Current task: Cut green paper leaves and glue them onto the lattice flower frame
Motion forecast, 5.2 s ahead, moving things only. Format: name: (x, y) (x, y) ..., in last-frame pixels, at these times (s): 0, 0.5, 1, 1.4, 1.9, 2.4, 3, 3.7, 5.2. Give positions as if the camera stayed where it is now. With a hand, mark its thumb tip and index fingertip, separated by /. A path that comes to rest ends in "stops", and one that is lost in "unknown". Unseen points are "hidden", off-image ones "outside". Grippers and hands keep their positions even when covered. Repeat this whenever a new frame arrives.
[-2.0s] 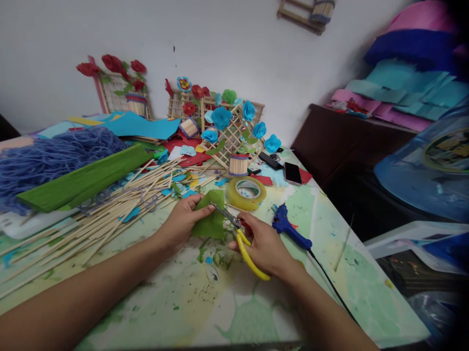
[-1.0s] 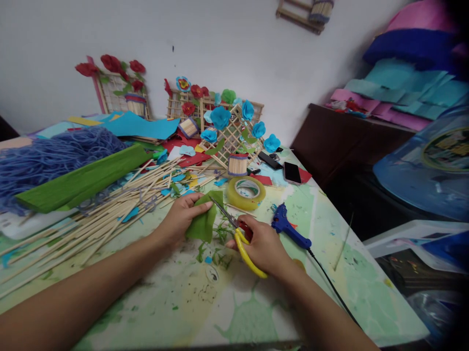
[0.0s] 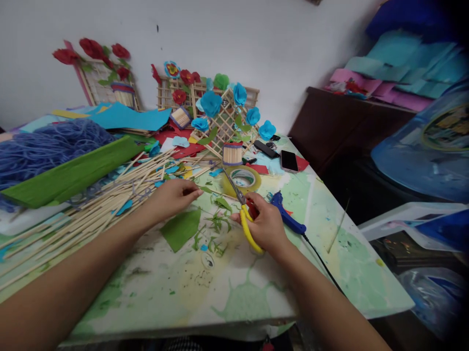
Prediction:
scissors with yellow and red handles: (244, 207) (248, 202) (248, 203) (251, 199) (257, 195) (255, 196) (258, 197) (250, 202) (240, 213)
small green paper leaf: (222, 204) (226, 207) (225, 204) (225, 202) (237, 210) (237, 218) (239, 217) (237, 212) (211, 184)
left hand: (203, 196)/(201, 201) (224, 203)/(228, 206) (222, 206)/(226, 206) (226, 203)/(227, 203) (236, 215)/(234, 205) (239, 216)/(235, 214) (238, 218)/(233, 214) (235, 211)/(233, 199) (219, 189)/(214, 171)
right hand: (234, 214)/(241, 202) (239, 211)/(245, 198) (241, 211)/(246, 197) (238, 208)/(245, 196) (243, 207)/(249, 192) (242, 210)/(246, 194) (241, 209)/(251, 192) (239, 213)/(243, 195) (230, 224)/(237, 213)

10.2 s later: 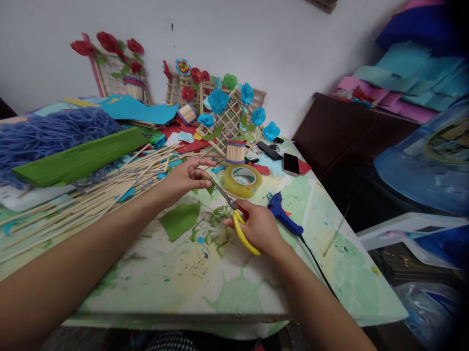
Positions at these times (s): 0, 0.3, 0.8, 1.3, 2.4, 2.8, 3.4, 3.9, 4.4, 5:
small green paper leaf: (207, 178) (208, 175) (207, 174) (208, 173) (211, 176) (208, 175) (207, 172) (207, 167) (212, 176) (211, 174)
left hand: (214, 184)/(215, 166) (213, 181)/(213, 162) (212, 181)/(212, 161) (211, 178)/(210, 160) (215, 182)/(215, 163) (212, 179)/(212, 161) (211, 175)/(209, 157) (209, 171)/(205, 151) (215, 181)/(215, 159) (215, 179)/(213, 158)
right hand: (223, 219)/(233, 211) (224, 218)/(233, 211) (224, 217)/(235, 217) (222, 219)/(235, 216) (226, 215)/(233, 212) (227, 214)/(234, 210) (227, 215)/(235, 211) (222, 222)/(233, 206) (225, 219)/(233, 208) (231, 212)/(237, 211)

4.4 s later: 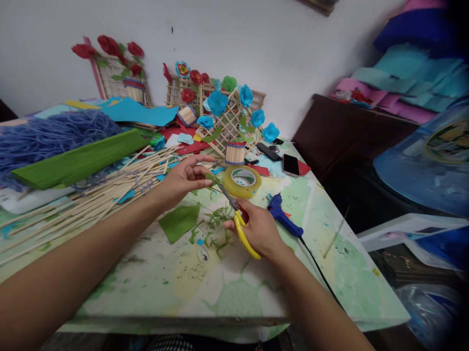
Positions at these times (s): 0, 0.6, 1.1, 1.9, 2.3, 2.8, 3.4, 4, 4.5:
small green paper leaf: (211, 177) (210, 176) (213, 177) (216, 180) (214, 180) (212, 178) (202, 170) (191, 176) (190, 181)
left hand: (214, 182)/(214, 160) (214, 180)/(212, 160) (218, 181)/(214, 162) (221, 183)/(217, 166) (218, 184)/(215, 164) (216, 184)/(215, 163) (207, 174)/(205, 165) (191, 177)/(189, 170) (188, 178)/(188, 171)
right hand: (224, 220)/(232, 209) (230, 214)/(236, 212) (226, 217)/(234, 204) (226, 218)/(233, 209) (226, 219)/(233, 212) (225, 218)/(233, 218) (227, 213)/(236, 214) (226, 217)/(239, 218) (227, 219)/(239, 218)

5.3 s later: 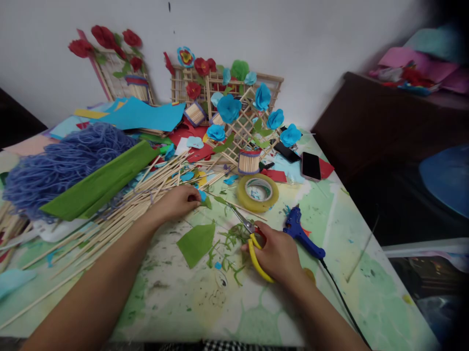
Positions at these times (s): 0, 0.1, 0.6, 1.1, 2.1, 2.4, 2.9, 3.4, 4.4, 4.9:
scissors with yellow and red handles: (252, 232) (252, 233) (255, 235) (266, 239) (260, 236) (253, 238) (237, 259) (267, 222) (250, 229) (252, 230)
green crepe paper piece: (196, 243) (196, 243) (196, 243) (199, 241) (229, 242) (223, 240) (184, 225) (174, 225) (200, 251) (198, 245)
pile of green paper trimmings: (232, 244) (232, 244) (232, 244) (232, 244) (232, 244) (232, 244) (237, 238) (238, 231) stops
left hand: (200, 204)/(200, 205) (199, 202)/(198, 204) (205, 223)/(205, 218) (206, 226)/(201, 227) (222, 239)/(222, 224) (230, 246)/(230, 235) (190, 226)/(187, 215) (180, 227)/(177, 215) (195, 262)/(202, 243) (196, 276)/(201, 269)
right hand: (248, 242)/(253, 227) (249, 243)/(254, 224) (247, 248)/(254, 218) (254, 246)/(262, 214) (244, 246)/(245, 228) (239, 247)/(241, 228) (222, 279)/(222, 261) (251, 226)/(256, 218) (254, 245)/(254, 225) (202, 264)/(203, 266)

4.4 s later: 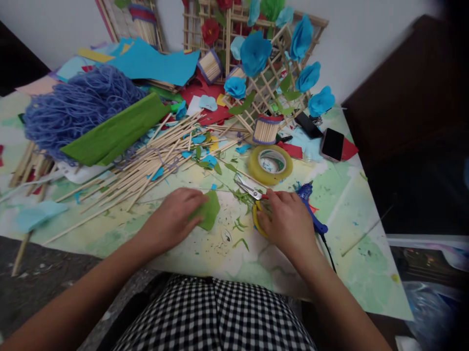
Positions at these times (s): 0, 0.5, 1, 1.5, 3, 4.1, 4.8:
left hand: (204, 217)/(211, 203) (205, 229)/(208, 224) (204, 225)/(205, 223) (202, 220)/(202, 223) (191, 224)/(206, 216) (201, 225)/(200, 208) (214, 211)/(213, 198)
right hand: (261, 211)/(263, 194) (211, 221)/(211, 222) (215, 218)/(215, 220) (212, 214)/(219, 216) (217, 211)/(221, 209) (209, 221)/(216, 211) (221, 210)/(226, 213)

